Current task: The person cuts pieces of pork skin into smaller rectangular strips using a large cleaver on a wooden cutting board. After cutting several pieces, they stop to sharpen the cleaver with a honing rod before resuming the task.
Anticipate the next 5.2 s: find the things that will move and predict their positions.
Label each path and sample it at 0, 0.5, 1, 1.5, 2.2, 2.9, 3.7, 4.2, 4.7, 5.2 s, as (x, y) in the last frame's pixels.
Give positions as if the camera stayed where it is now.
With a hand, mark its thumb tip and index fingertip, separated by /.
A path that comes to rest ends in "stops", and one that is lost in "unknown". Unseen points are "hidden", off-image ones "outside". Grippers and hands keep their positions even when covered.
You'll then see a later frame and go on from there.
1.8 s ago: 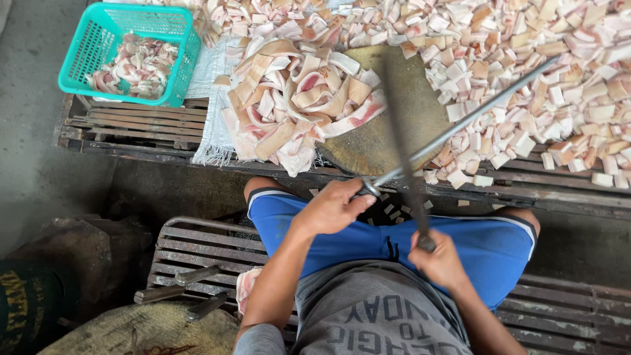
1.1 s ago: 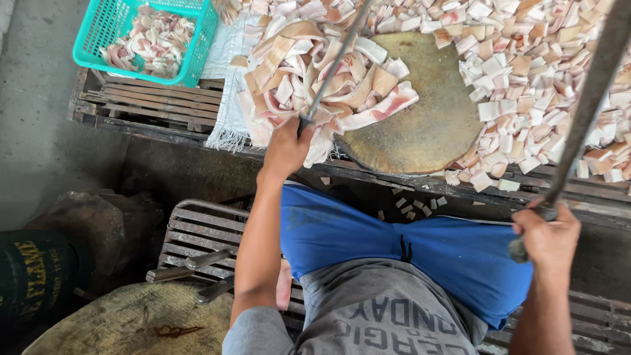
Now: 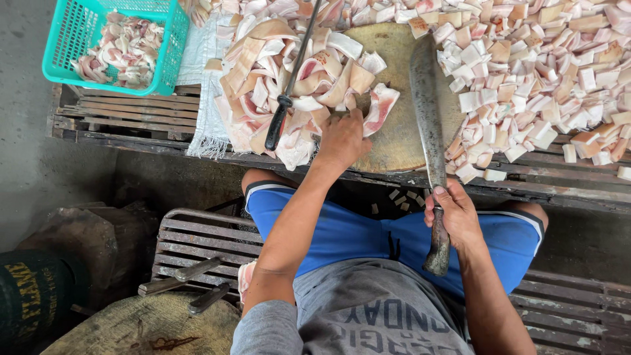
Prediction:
large cleaver: (431, 143) (483, 143) (438, 141) (426, 146) (419, 145) (429, 137) (507, 142) (467, 128) (432, 138) (411, 147)
pork skin strip with pink meat streak: (378, 108) (424, 133) (402, 156) (401, 158) (399, 155) (395, 156) (398, 150) (390, 154) stops
left hand: (366, 141)/(356, 119) (397, 161)/(399, 134) (377, 176)/(381, 151) (377, 173)/(380, 156) (377, 173)/(380, 152) (382, 171)/(382, 151) (392, 163)/(391, 142) (380, 170)/(377, 150) (384, 167)/(381, 151) (390, 166)/(384, 151)
right hand: (437, 188)/(433, 188) (482, 208)/(501, 180) (458, 211)/(466, 181) (454, 216)/(457, 184) (450, 219)/(449, 186) (459, 214)/(461, 184) (491, 213)/(517, 185) (485, 218)/(500, 187) (463, 221)/(468, 189) (446, 218)/(444, 188)

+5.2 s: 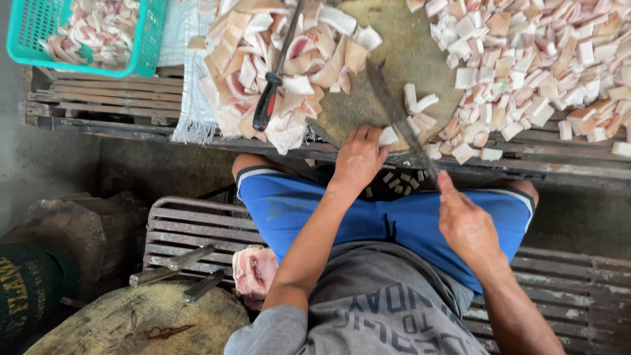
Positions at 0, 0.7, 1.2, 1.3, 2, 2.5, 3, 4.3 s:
large cleaver: (406, 130) (418, 121) (453, 105) (474, 101) (455, 127) (569, 112) (520, 117) (578, 132)
pale pork skin strip with ragged end: (359, 49) (359, 49) (363, 43) (366, 41) (399, 119) (396, 139) stops
left hand: (385, 151)/(378, 135) (344, 126)/(337, 115) (347, 80)/(358, 51) (351, 69)/(361, 47) (378, 126)/(373, 108) (385, 150)/(374, 138) (381, 149)/(372, 139) (385, 141)/(380, 130)
right hand: (442, 202)/(440, 172) (451, 208)/(457, 179) (475, 179)/(480, 150) (486, 175)/(497, 147) (471, 192)/(480, 164) (507, 206)/(544, 192) (516, 205)/(539, 175) (514, 211)/(561, 196)

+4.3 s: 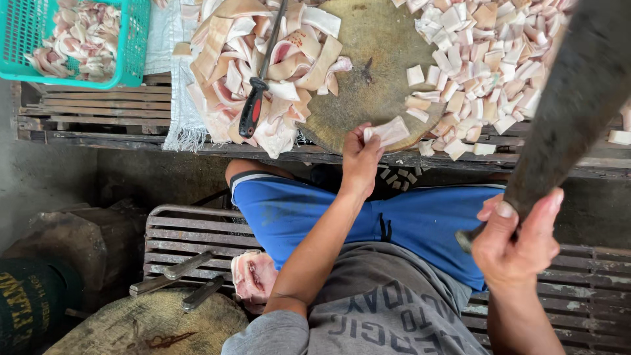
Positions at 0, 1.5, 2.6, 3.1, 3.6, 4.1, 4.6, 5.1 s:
large cleaver: (562, 123) (395, 123) (407, 123) (424, 112) (547, 94) (505, 104) (485, 102) (447, 99)
long tan and white pork skin strip: (321, 63) (321, 63) (323, 67) (387, 104) (390, 130) (390, 134) (392, 130) (380, 138)
left hand: (375, 138)/(370, 127) (369, 130)/(364, 124) (305, 96)/(303, 87) (367, 129)/(379, 113) (374, 157)/(379, 137) (376, 154)/(371, 127) (386, 146)/(379, 120) (360, 161)/(354, 137)
right hand: (502, 205)/(547, 189) (434, 202)/(432, 170) (448, 190)/(446, 160) (456, 180)/(456, 150) (495, 193)/(521, 178) (491, 202)/(514, 173) (483, 195)/(501, 166) (471, 199)/(483, 163)

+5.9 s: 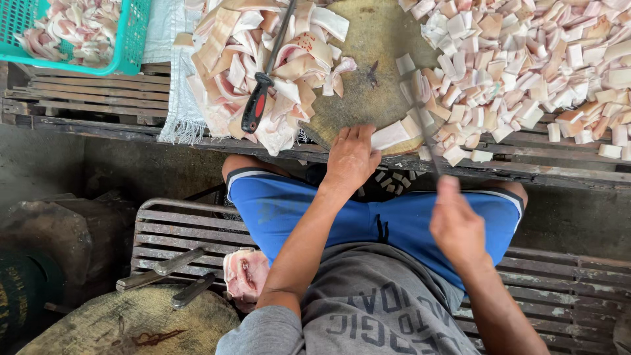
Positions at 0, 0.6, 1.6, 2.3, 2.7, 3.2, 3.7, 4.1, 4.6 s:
large cleaver: (425, 128) (391, 124) (420, 116) (404, 138) (427, 76) (453, 93) (448, 118) (408, 124) (415, 120)
long tan and white pork skin strip: (389, 136) (380, 137) (377, 142) hidden hidden hidden hidden hidden hidden
long white pork skin strip: (329, 23) (329, 23) (329, 23) (329, 23) (339, 8) (344, 26) (385, 136) stops
left hand: (376, 152)/(370, 130) (372, 158)/(366, 133) (374, 159)/(354, 141) (337, 74)/(342, 51) (341, 22)/(339, 10) (338, 37)/(332, 23) (350, 162)/(354, 149) (356, 165)/(352, 150) (366, 161)/(362, 147)
right hand: (438, 202)/(443, 172) (429, 202)/(430, 172) (435, 210)/(442, 181) (446, 202)/(444, 176) (457, 144)/(459, 114) (469, 166)/(479, 134) (471, 202)/(480, 170) (440, 209)/(442, 176) (446, 205)/(447, 175)

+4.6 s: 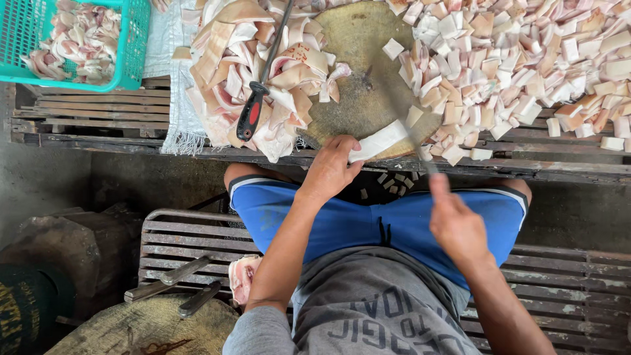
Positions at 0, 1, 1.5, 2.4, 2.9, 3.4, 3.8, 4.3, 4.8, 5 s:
large cleaver: (406, 120) (511, 96) (515, 96) (413, 117) (394, 131) (398, 128) (398, 153) (424, 122) (516, 101) (398, 131)
pork skin strip with red meat patch: (313, 59) (313, 59) (313, 59) (313, 59) (313, 59) (313, 59) (307, 47) (374, 140) stops
left hand: (360, 163)/(355, 149) (373, 156)/(368, 142) (375, 154)/(370, 136) (376, 155)/(368, 138) (371, 162)/(363, 140) (301, 78)/(304, 48) (294, 42)/(292, 31) (380, 127)/(371, 144) (378, 154)/(361, 139) (368, 163)/(362, 137)
right hand: (442, 204)/(440, 174) (466, 199)/(476, 179) (470, 204)/(496, 182) (453, 210)/(460, 178) (437, 213)/(444, 180) (441, 188)/(442, 163) (443, 214)/(444, 185) (454, 193)/(459, 166) (475, 195)/(491, 179) (438, 204)/(437, 175)

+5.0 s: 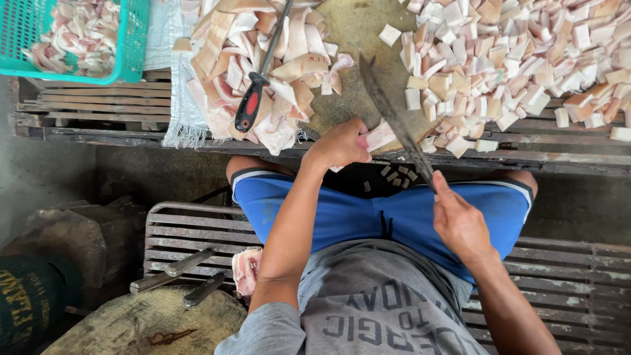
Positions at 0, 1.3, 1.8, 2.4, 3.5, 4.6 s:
large cleaver: (398, 126) (421, 124) (422, 129) (415, 127) (523, 105) (393, 160)
pork skin strip with red meat patch: (375, 138) (373, 130) (387, 131) (383, 132) (382, 132) (328, 140)
left hand: (367, 158)/(362, 133) (358, 151)/(359, 127) (363, 153)/(372, 126) (362, 152)/(366, 124) (366, 147)/(363, 135) (341, 145)/(326, 141)
right hand: (438, 200)/(438, 171) (454, 207)/(457, 175) (446, 203)/(449, 178) (445, 201)/(450, 182) (474, 205)/(478, 195) (449, 229)/(446, 202)

